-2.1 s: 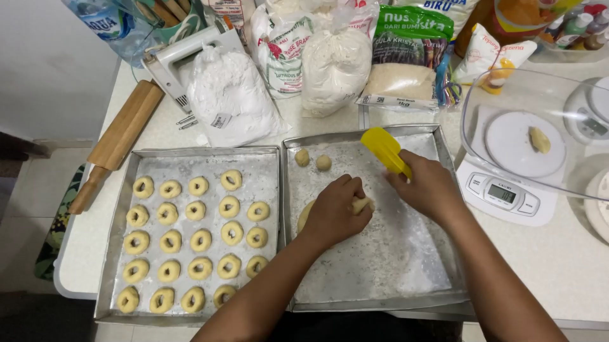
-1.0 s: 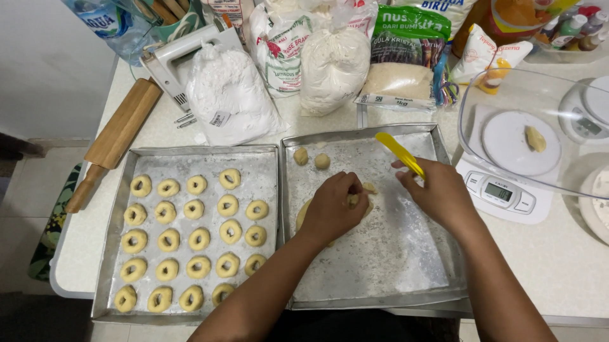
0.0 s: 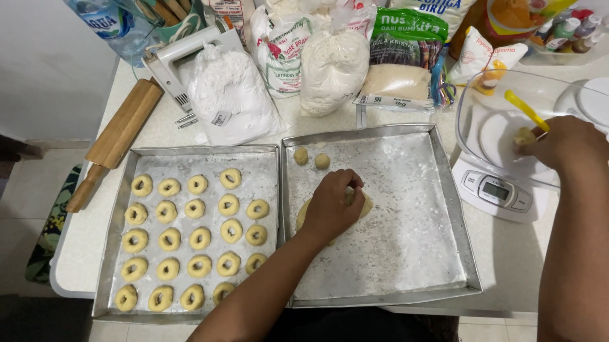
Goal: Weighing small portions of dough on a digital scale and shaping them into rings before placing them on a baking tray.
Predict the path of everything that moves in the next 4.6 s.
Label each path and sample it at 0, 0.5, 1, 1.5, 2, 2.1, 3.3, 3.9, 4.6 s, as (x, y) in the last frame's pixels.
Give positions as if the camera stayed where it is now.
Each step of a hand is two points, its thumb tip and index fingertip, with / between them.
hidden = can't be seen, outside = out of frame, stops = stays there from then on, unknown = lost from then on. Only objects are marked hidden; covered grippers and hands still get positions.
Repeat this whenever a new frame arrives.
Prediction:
yellow plastic spatula: (528, 112) (389, 150) (389, 153) (398, 150) (406, 144) (396, 142) (366, 170) (400, 135) (525, 108)
small dough portion: (524, 139) (361, 176) (359, 174) (361, 174) (366, 174) (369, 176) hidden (510, 137) (510, 137)
left hand: (359, 191)/(360, 189) (366, 183)/(356, 155) (351, 175)/(352, 166) (354, 173)/(351, 171) (368, 185)/(364, 166) (366, 181)/(362, 171) (365, 179)/(365, 178) (351, 169)/(348, 165) (366, 196)/(366, 185)
right hand: (511, 150)/(534, 141) (361, 186)/(363, 170) (360, 193)/(358, 166) (368, 164)/(365, 173) (371, 161)/(374, 169) (380, 155)/(384, 167) (385, 196)/(382, 196) (395, 157)/(408, 144) (514, 141)/(542, 132)

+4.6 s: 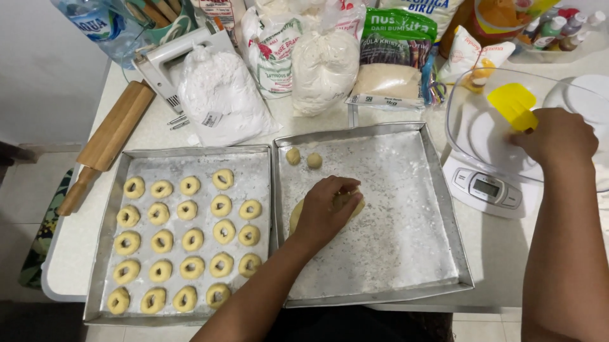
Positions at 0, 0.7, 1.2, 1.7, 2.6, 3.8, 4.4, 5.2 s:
yellow plastic spatula: (516, 107) (367, 159) (362, 168) (362, 176) (367, 172) (356, 150) (524, 103) (409, 131)
small dough portion: (499, 136) (499, 136) (499, 136) (499, 136) (499, 136) (499, 136) (499, 139) (384, 150)
left hand: (360, 197)/(359, 186) (360, 196)/(349, 193) (355, 193)/(348, 189) (356, 191)/(353, 187) (357, 174)/(356, 171) (361, 198)/(358, 188) (362, 198)/(359, 199) (339, 198)/(352, 195)
right hand: (505, 140)/(532, 131) (365, 171)/(371, 164) (358, 177)/(361, 170) (361, 177)/(357, 177) (381, 190)/(380, 194) (362, 165)/(361, 158) (509, 139)/(518, 139) (376, 158)/(384, 145)

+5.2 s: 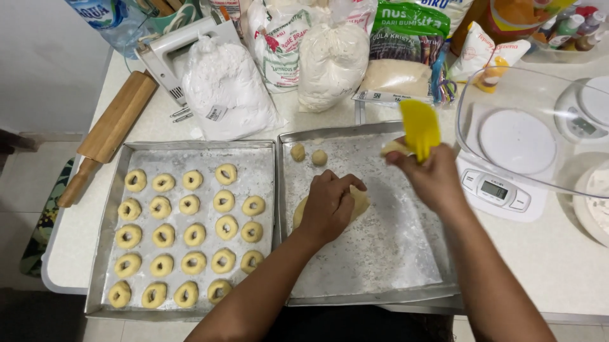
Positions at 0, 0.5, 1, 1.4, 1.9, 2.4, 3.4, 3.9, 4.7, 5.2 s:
yellow plastic spatula: (421, 129) (382, 154) (395, 150) (400, 154) (558, 89) (486, 125) (381, 165) (381, 166) (502, 112) (415, 152)
small dough portion: (395, 148) (361, 174) (358, 174) (361, 168) (523, 116) (527, 136) (527, 136) (527, 136) (486, 125) (379, 181)
left hand: (346, 196)/(359, 194) (367, 185)/(360, 161) (351, 177)/(351, 167) (354, 175)/(351, 164) (371, 197)/(374, 175) (376, 204)/(368, 194) (360, 192)/(369, 186) (357, 192)/(367, 180) (365, 186)/(367, 177) (371, 191)/(377, 178)
right hand: (385, 156)/(393, 143) (355, 173)/(356, 166) (363, 164)/(360, 168) (363, 178)/(366, 165) (536, 129)/(544, 114) (459, 129)/(482, 112) (391, 176)/(388, 155) (391, 177)/(387, 158) (488, 135)/(492, 120) (423, 183)/(421, 174)

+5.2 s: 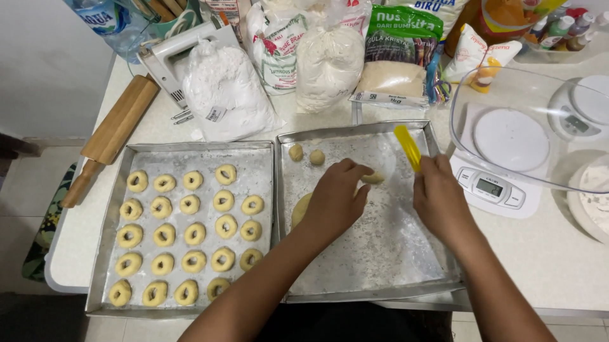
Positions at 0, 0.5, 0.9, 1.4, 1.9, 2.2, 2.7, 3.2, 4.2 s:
yellow plastic spatula: (409, 149) (390, 176) (379, 162) (403, 150) (544, 93) (506, 94) (362, 175) (369, 168) (378, 173)
small dough portion: (373, 177) (379, 175) (376, 172) (372, 166) (520, 132) (519, 134) stops
large dough lump: (305, 209) (305, 209) (305, 209) (305, 209) (305, 209) (346, 210) (345, 210) (345, 211) (350, 206)
left hand: (366, 187)/(371, 175) (375, 182)/(375, 174) (379, 178)/(377, 171) (371, 171)/(371, 162) (372, 195)/(375, 179) (360, 200)/(358, 198) (355, 198)/(352, 189) (357, 196)/(352, 192) (352, 194)/(356, 183)
right hand: (417, 179)/(415, 171) (400, 199)/(400, 195) (391, 190)/(392, 179) (407, 172)/(409, 166) (524, 123)/(530, 128) (490, 113)/(507, 121) (379, 187)/(373, 166) (387, 183)/(382, 166) (361, 181)/(360, 176)

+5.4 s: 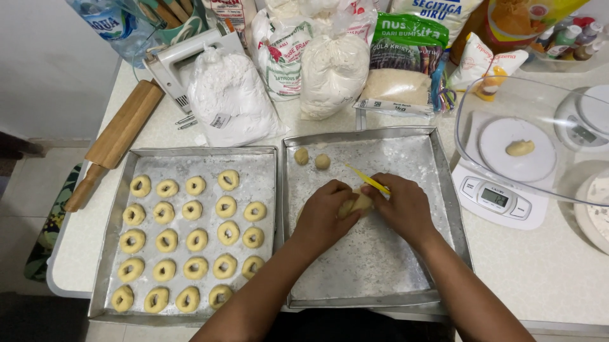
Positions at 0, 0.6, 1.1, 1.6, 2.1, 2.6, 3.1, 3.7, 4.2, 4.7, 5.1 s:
yellow plastic spatula: (369, 181) (371, 201) (363, 191) (362, 184) (366, 169) (366, 167) (552, 105) (509, 101) (408, 166) (397, 195) (417, 188)
small dough portion: (520, 148) (520, 148) (520, 148) (520, 148) (520, 148) (520, 148) (520, 148) (488, 122) (362, 179) (353, 171) (354, 172)
large dough lump: (350, 206) (334, 208) (336, 209) (337, 212) (337, 211) (336, 211) (338, 208) (347, 204) stops
left hand: (359, 214)/(356, 199) (359, 211)/(359, 198) (361, 211)/(361, 204) (360, 213)/(361, 206) (359, 215)/(361, 206) (359, 215)/(362, 204) (357, 215)/(361, 207) (374, 204)/(367, 174) (362, 180)/(357, 174) (358, 172)/(352, 166) (352, 170)/(346, 166)
right hand: (369, 187)/(364, 183) (394, 229)/(388, 211) (391, 219)/(380, 201) (387, 211)/(379, 196) (389, 189)/(379, 178) (377, 177)/(371, 167) (530, 136)/(542, 135) (484, 135)/(502, 110) (363, 186)/(368, 174) (357, 178)/(356, 172) (360, 175)/(370, 157)

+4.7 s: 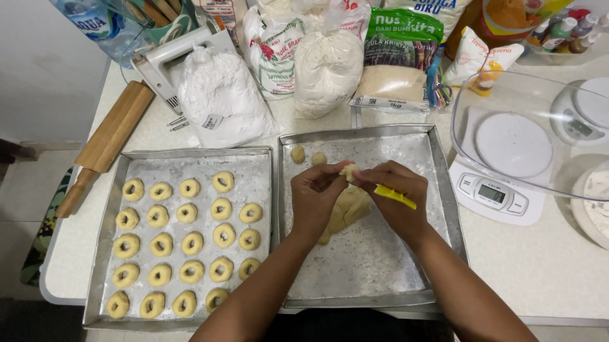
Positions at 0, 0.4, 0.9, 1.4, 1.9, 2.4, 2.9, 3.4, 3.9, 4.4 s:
yellow plastic spatula: (394, 196) (414, 189) (424, 156) (400, 164) (403, 168) (395, 172) (390, 181) (382, 184) (544, 100) (520, 120)
small dough portion: (349, 172) (350, 173) (370, 178) (360, 170) (354, 173) (356, 167) (352, 173) (351, 173) (521, 124) hidden
left hand: (354, 173)/(348, 167) (348, 171)/(342, 167) (367, 183)/(358, 176) (361, 181)/(349, 176) (358, 180)/(350, 166) (348, 173)/(348, 161) (346, 170)/(346, 162) (345, 168)/(344, 165) (368, 188)/(375, 185) (367, 197)/(376, 195)
right hand: (353, 178)/(352, 172) (356, 176)/(366, 157) (378, 164)/(375, 163) (364, 174)/(364, 158) (362, 175)/(368, 166) (351, 177)/(359, 157) (350, 181)/(353, 159) (353, 176)/(349, 159) (517, 125)/(529, 113) (509, 144)/(533, 112)

